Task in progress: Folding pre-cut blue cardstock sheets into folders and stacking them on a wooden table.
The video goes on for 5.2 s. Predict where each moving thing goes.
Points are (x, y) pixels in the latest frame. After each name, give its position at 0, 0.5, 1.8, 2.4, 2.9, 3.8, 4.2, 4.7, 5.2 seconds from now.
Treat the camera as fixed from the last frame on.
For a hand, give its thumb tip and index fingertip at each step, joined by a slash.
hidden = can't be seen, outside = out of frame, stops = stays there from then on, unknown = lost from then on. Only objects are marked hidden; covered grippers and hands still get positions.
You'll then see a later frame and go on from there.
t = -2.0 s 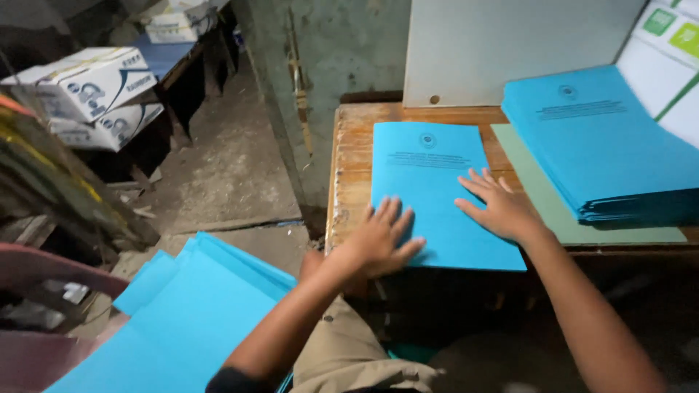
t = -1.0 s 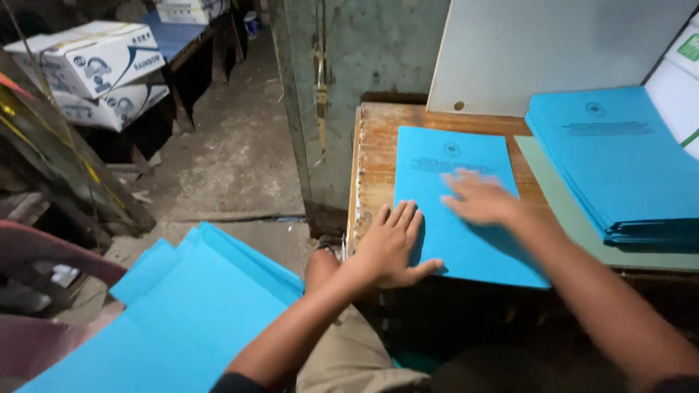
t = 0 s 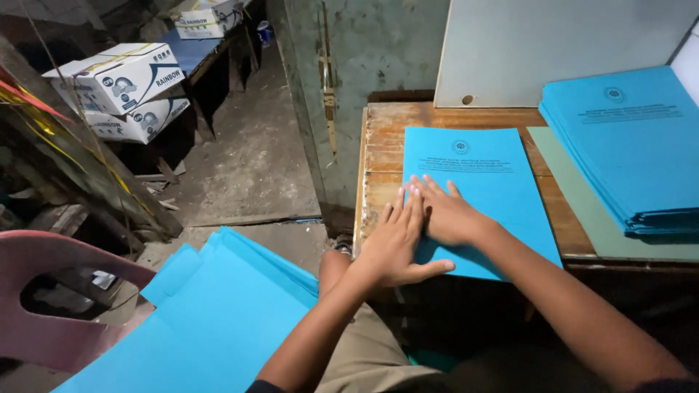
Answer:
blue cardstock folder: (472, 196) (469, 179) (466, 181) (481, 184) (650, 140) stops
blue cardstock folder: (202, 333) (202, 333) (202, 333) (202, 333) (202, 333) (202, 333) (202, 333) (202, 333) (129, 356)
left hand: (453, 275)/(417, 193) (429, 214)/(402, 176) (429, 232)/(418, 198) (444, 283)/(435, 217) (605, 261)/(576, 203) (461, 208)/(450, 169) (265, 294)/(254, 279) (253, 329)/(244, 316) (258, 308)/(247, 293)
right hand: (426, 224)/(407, 192) (420, 232)/(411, 204) (528, 260)/(541, 241) (580, 259)/(599, 240) (674, 254)/(687, 254) (485, 189)/(476, 182) (276, 283)/(272, 270) (290, 292)/(299, 271) (271, 282)/(274, 279)

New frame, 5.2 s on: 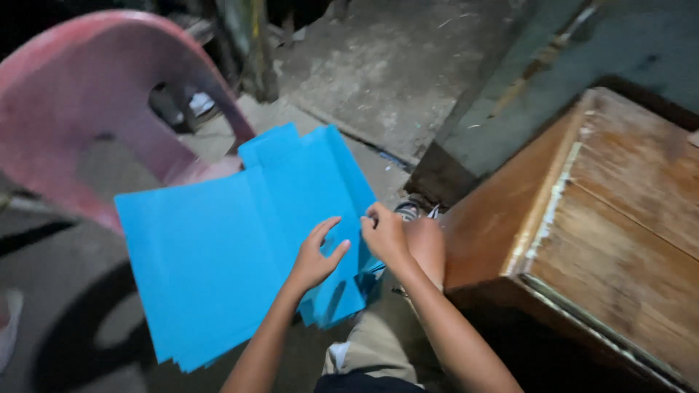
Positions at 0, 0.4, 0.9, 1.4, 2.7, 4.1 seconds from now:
blue cardstock folder: (251, 246) (556, 216) (664, 294) (646, 289) (646, 293) (632, 249)
left hand: (348, 243)/(342, 219) (524, 318)/(553, 241) outside/(691, 352) outside outside (695, 298)/(690, 257)
right hand: (364, 220)/(367, 217) (667, 295)/(678, 308) outside outside outside outside

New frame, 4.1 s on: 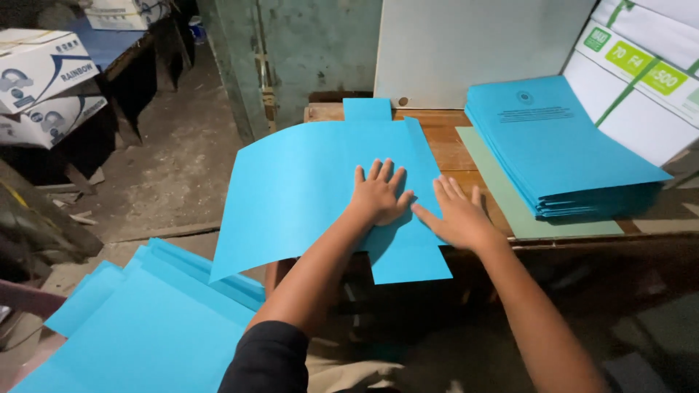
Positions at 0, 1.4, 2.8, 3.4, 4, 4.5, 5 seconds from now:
blue cardstock folder: (333, 191) (343, 188) (343, 228) (347, 227) (343, 234) (330, 237) (326, 233)
left hand: (412, 192)/(402, 171) (397, 269)/(404, 232) (414, 304)/(423, 277) (433, 213)/(432, 185) (422, 173)/(415, 152) (380, 143)/(346, 115) (377, 155)/(379, 135)
right hand: (409, 204)/(434, 183) (410, 238)/(445, 222) (425, 183)/(439, 173) (432, 173)/(428, 161) (430, 176)/(427, 164) (428, 169)/(429, 167) (372, 141)/(377, 133)

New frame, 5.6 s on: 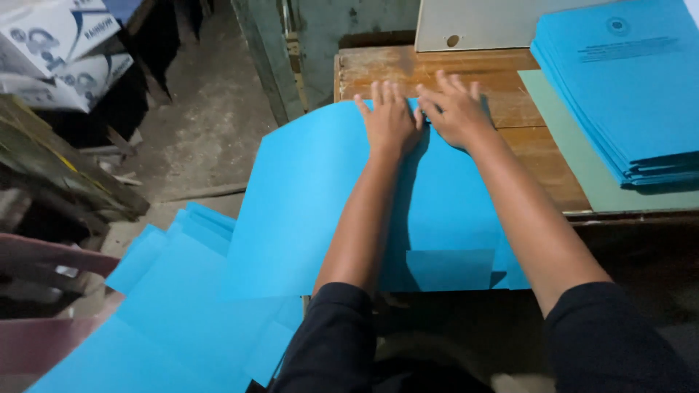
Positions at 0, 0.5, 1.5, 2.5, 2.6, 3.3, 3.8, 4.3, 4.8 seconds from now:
blue cardstock folder: (371, 202) (363, 201) (362, 205) (372, 185) (374, 182) (466, 162) (465, 160) (462, 164) (454, 162)
left hand: (420, 106)/(394, 83) (421, 116)/(402, 88) (423, 117)/(386, 95) (361, 250)/(311, 216) (362, 253)/(365, 228) (441, 251)/(463, 225) (459, 249)/(472, 224) (436, 232)/(420, 189) (409, 129)/(386, 109)
right hand: (421, 101)/(416, 88) (423, 101)/(430, 83) (434, 170)/(449, 137) (447, 161)/(457, 123) (443, 163)/(453, 124) (483, 104)/(499, 67) (374, 116)/(377, 93) (412, 165)/(407, 139) (427, 198)/(421, 172)

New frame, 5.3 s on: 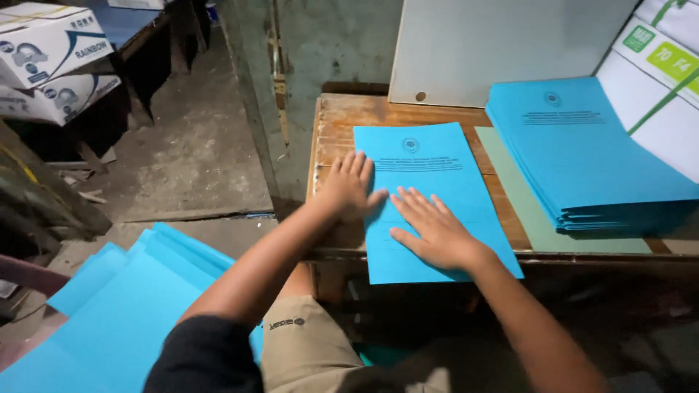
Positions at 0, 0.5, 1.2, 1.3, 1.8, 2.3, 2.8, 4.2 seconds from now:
blue cardstock folder: (428, 199) (424, 198) (429, 200) (428, 200) (426, 199) (425, 205) (427, 214) (586, 145)
left hand: (386, 193)/(369, 161) (388, 257)/(370, 209) (375, 240)/(368, 206) (372, 236)/(368, 204) (376, 163)/(366, 144) (375, 247)/(366, 203) (388, 268)/(381, 219) (397, 267)/(387, 219)
right hand: (392, 232)/(391, 200) (381, 222)/(378, 198) (355, 173)/(357, 154) (369, 196)/(366, 176) (382, 266)/(379, 228) (387, 308)/(383, 249) (494, 278)/(508, 266) (575, 184)/(579, 180)

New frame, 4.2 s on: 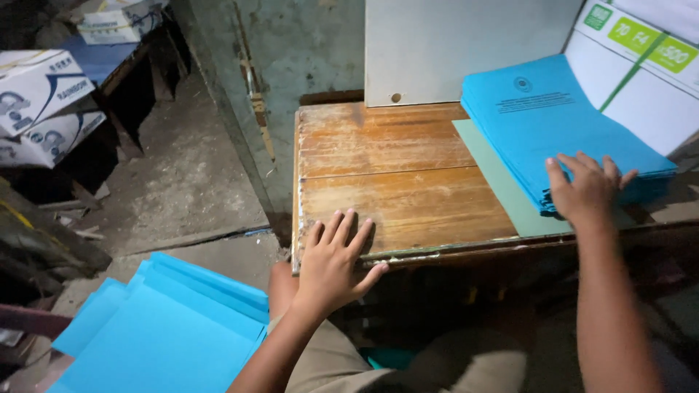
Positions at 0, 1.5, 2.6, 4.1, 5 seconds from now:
blue cardstock folder: (153, 338) (153, 338) (84, 384) (351, 186) (352, 190)
left hand: (387, 266)/(371, 221) outside/(222, 375) outside/(225, 348) (396, 295)/(422, 257) (397, 248)/(403, 241)
right hand: (551, 162)/(556, 157) (218, 367)/(225, 324) (220, 315)/(212, 313) (483, 226)/(486, 203) (395, 278)/(404, 235)

